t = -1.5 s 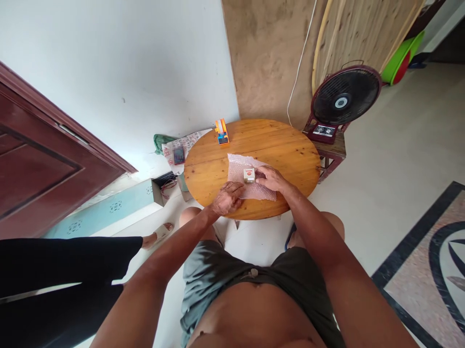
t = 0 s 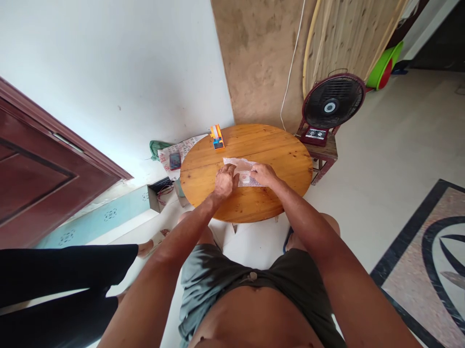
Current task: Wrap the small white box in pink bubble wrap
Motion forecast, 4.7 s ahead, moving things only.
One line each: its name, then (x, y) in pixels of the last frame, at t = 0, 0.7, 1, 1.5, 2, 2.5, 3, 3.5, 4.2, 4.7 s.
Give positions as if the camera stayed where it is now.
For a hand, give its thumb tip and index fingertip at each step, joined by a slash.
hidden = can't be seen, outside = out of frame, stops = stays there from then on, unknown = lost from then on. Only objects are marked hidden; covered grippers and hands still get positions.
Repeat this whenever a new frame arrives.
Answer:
left hand: (239, 176)/(239, 170) (250, 193)/(251, 178) (252, 191)/(252, 178) (255, 190)/(253, 180) (257, 192)/(253, 182) (249, 192)/(252, 179) (253, 182)/(250, 179) (256, 179)/(252, 178) (246, 181)/(250, 177) (241, 175)/(249, 167)
right hand: (249, 173)/(251, 175) (256, 170)/(259, 165) (256, 172)/(266, 159) (257, 177)/(262, 177) (253, 173)/(256, 175) (249, 171)/(252, 172) (255, 171)/(257, 174) (255, 178)/(257, 177) (252, 170)/(255, 173) (247, 165)/(250, 171)

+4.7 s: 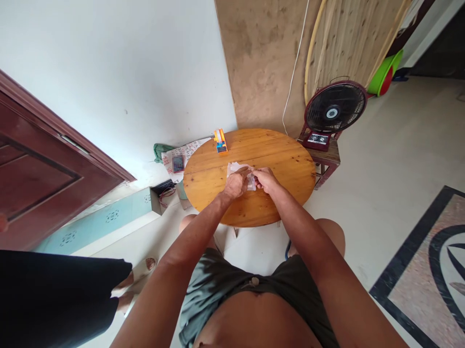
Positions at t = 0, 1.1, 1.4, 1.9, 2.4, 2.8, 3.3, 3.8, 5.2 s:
left hand: (245, 179)/(253, 171) (251, 167)/(249, 154) (252, 165)/(246, 151) (250, 159)/(244, 151) (242, 152)/(237, 144) (228, 178)/(221, 175) (237, 181)/(225, 175) (239, 177)/(239, 182) (245, 180)/(247, 178)
right hand: (251, 169)/(253, 176) (247, 184)/(247, 177) stops

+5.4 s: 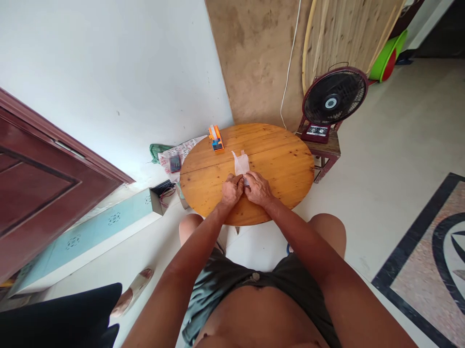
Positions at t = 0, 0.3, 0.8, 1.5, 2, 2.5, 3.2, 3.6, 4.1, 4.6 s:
pink bubble wrap sheet: (242, 169) (242, 170) (241, 171) (241, 171) (241, 171) (244, 170) (241, 170) (242, 169) (242, 174) (244, 181)
left hand: (242, 179)/(244, 176) (243, 181)/(245, 176) (244, 182)/(247, 177) (243, 182)/(247, 177) (250, 185)/(246, 177) (247, 186)/(247, 176) (248, 187)/(247, 176) (248, 186)/(246, 176) (247, 188)/(245, 176) (239, 186)/(243, 180)
right hand: (246, 186)/(242, 176) (247, 188)/(242, 173) (242, 168)/(243, 171) (239, 164)/(236, 162) (239, 164)/(240, 154) (243, 163)/(243, 160) (236, 164)/(238, 162) (238, 160)/(239, 158) (241, 169)/(241, 169) (245, 180)/(240, 181)

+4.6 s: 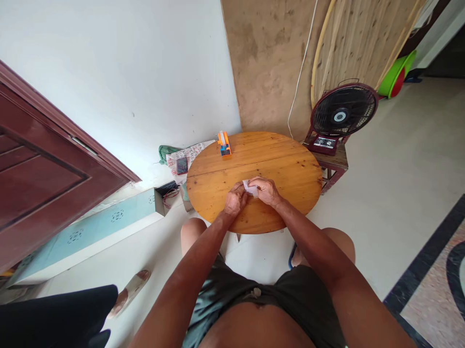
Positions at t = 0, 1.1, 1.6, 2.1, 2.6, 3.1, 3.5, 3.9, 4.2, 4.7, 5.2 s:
pink bubble wrap sheet: (251, 189) (249, 182) stops
left hand: (245, 193)/(249, 187) (248, 183)/(246, 177) (250, 184)/(246, 176) (249, 183)/(244, 176) (249, 184)/(244, 176) (250, 185)/(244, 176) (251, 184)/(245, 175) (249, 187)/(242, 170) (249, 187)/(243, 170) (249, 186)/(245, 174) (250, 186)/(245, 174)
right hand: (252, 187)/(247, 188) (255, 180)/(245, 177) (253, 179)/(245, 175) (253, 186)/(247, 179) (254, 178)/(249, 181) (252, 184)/(249, 182) (253, 186)/(250, 171) (254, 189)/(252, 168) (254, 189)/(250, 170) (255, 187)/(250, 172) (254, 186)/(249, 176)

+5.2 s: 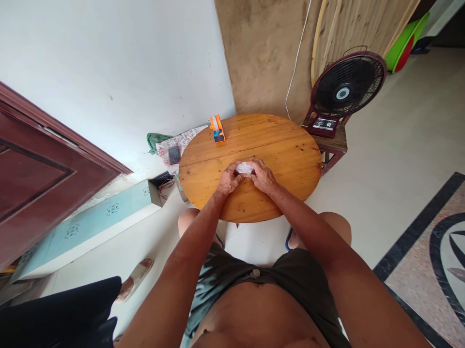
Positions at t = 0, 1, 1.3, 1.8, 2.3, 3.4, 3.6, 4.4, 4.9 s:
left hand: (247, 174)/(241, 162) (246, 174)/(242, 163) (247, 176)/(243, 165) (248, 180)/(239, 161) (247, 180)/(239, 162) (231, 174)/(232, 176) (230, 173)/(230, 172) (233, 161)/(233, 166) (233, 161)/(231, 161)
right hand: (251, 174)/(246, 163) (249, 173)/(247, 175) (249, 168)/(248, 168) (248, 166)/(248, 167) (245, 151)/(248, 151) (247, 140)/(252, 142) unknown

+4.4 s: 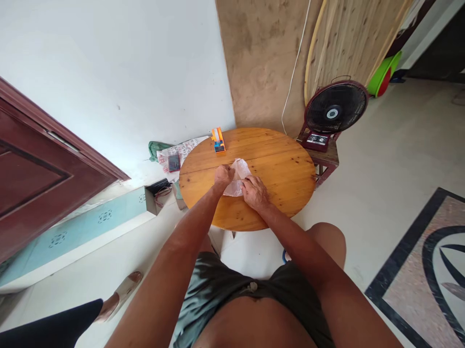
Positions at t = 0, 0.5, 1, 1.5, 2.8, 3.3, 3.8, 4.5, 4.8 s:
pink bubble wrap sheet: (237, 180) (236, 181) (236, 180) (240, 178) (246, 179) (246, 180) (246, 179) (247, 179) (248, 187)
left hand: (232, 171)/(232, 175) (232, 170)/(230, 171) (231, 162)/(227, 164) (238, 181)/(238, 178) (247, 178)/(253, 177) (250, 177)/(252, 178) (248, 176)/(250, 174) (249, 198)/(249, 172) (249, 209)/(240, 181)
right hand: (241, 186)/(239, 182) (243, 186)/(240, 181) (242, 186)/(240, 181) (247, 184)/(247, 175) (256, 169)/(258, 172) (256, 169)/(258, 167) (261, 163)/(261, 165) (255, 174)/(262, 161) (261, 175)/(267, 164)

